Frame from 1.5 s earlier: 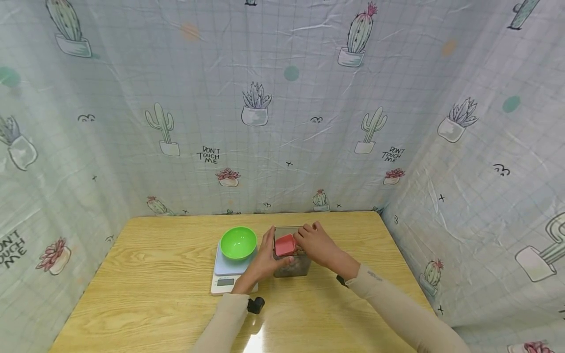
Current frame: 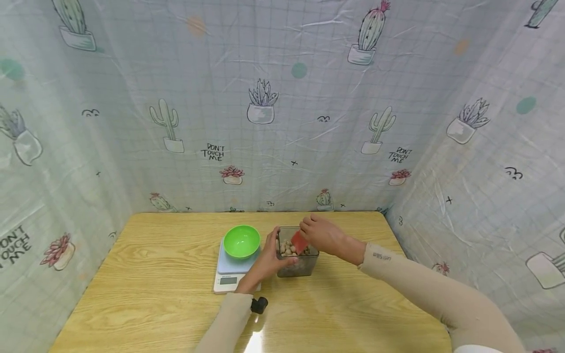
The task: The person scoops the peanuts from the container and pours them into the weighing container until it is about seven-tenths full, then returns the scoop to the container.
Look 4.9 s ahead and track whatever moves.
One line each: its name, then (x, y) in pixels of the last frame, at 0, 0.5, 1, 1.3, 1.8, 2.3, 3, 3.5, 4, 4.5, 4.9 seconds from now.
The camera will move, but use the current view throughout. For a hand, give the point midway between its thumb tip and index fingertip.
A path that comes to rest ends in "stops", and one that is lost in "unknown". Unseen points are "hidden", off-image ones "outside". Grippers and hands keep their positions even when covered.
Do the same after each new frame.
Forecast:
pink plastic scoop: (300, 241) (297, 246) (295, 245) (297, 243) (298, 241) (300, 239) (297, 227) (279, 223) (263, 227) (257, 233) (257, 236)
right hand: (305, 236) (300, 245) (299, 242) (303, 243) (305, 241) (311, 239) (309, 227) (290, 223) (274, 226) (264, 230) (262, 230)

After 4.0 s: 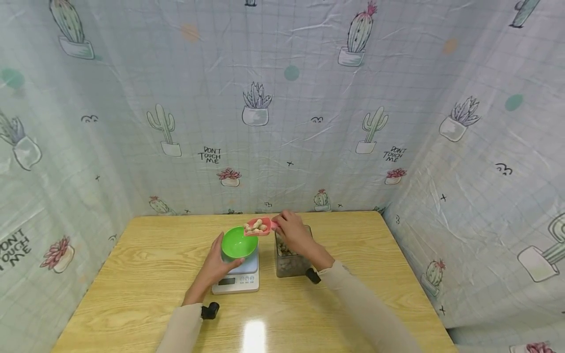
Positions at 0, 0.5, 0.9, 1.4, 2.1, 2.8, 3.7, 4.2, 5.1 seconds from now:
pink plastic scoop: (260, 227) (253, 233) (253, 236) (260, 229) (284, 227) (302, 234) (305, 238) (299, 244) (297, 246)
right hand: (270, 226) (261, 230) (259, 230) (270, 228) (295, 230) (313, 235) (312, 233) (306, 238) (304, 239)

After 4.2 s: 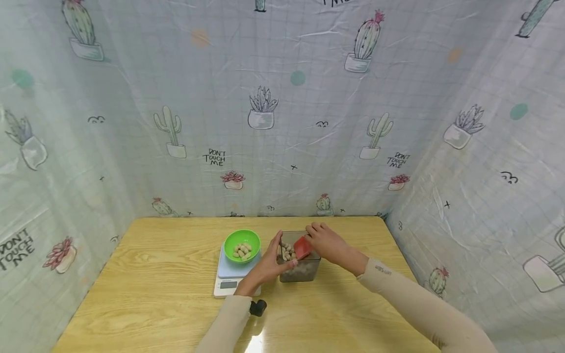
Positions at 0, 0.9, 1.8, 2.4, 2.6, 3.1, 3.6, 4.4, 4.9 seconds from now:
pink plastic scoop: (302, 248) (300, 250) (295, 250) (294, 251) (295, 247) (295, 247) (297, 244) (302, 239) (301, 231)
right hand: (309, 242) (307, 244) (300, 248) (300, 251) (301, 246) (303, 246) (307, 243) (314, 240) (312, 232)

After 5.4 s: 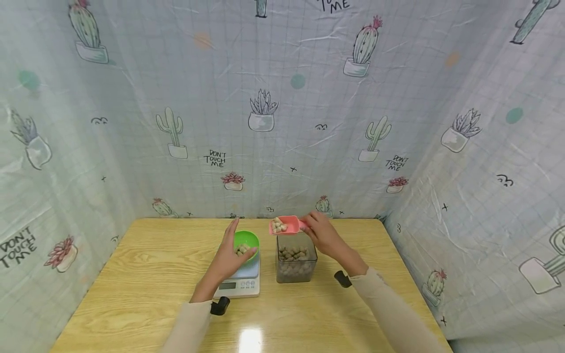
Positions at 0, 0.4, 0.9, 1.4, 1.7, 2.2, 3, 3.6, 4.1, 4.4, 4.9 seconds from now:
pink plastic scoop: (287, 226) (275, 226) (260, 234) (255, 238) (253, 239) (255, 238) (277, 227) (300, 234) (304, 240) (302, 243) (306, 244)
left hand: (245, 233) (231, 239) (230, 248) unknown
right hand: (298, 227) (285, 226) (270, 233) (263, 237) (260, 235) (262, 230) (287, 229) (313, 239) stops

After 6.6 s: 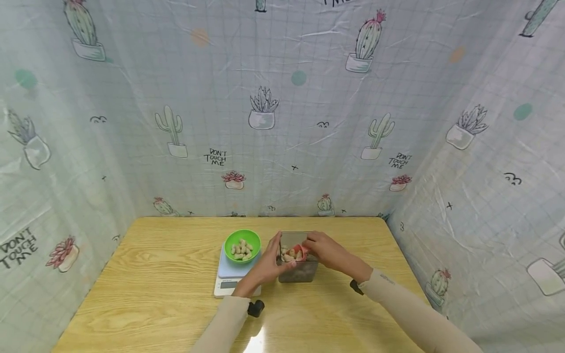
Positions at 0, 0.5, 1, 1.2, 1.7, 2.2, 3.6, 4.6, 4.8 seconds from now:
pink plastic scoop: (297, 253) (296, 252) (296, 248) (296, 248) (298, 243) (301, 242) (299, 228) (264, 232) (259, 233)
right hand: (302, 252) (303, 251) (305, 248) (305, 248) (308, 245) (313, 245) (310, 230) (274, 231) (269, 233)

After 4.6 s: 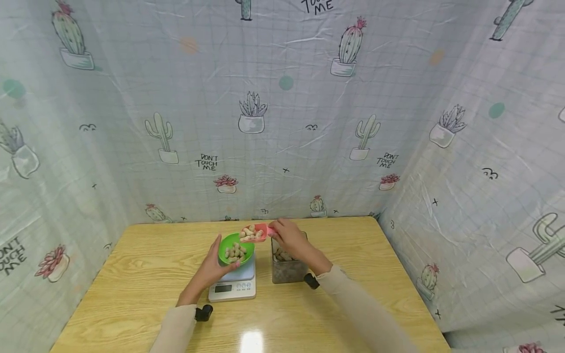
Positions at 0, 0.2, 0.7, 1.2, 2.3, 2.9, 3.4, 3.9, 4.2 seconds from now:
pink plastic scoop: (256, 233) (252, 235) (250, 239) (250, 240) (279, 231) (294, 235) (294, 243) stops
right hand: (266, 232) (262, 234) (256, 237) (254, 235) (289, 231) (305, 236) (304, 242) (301, 243) (297, 240)

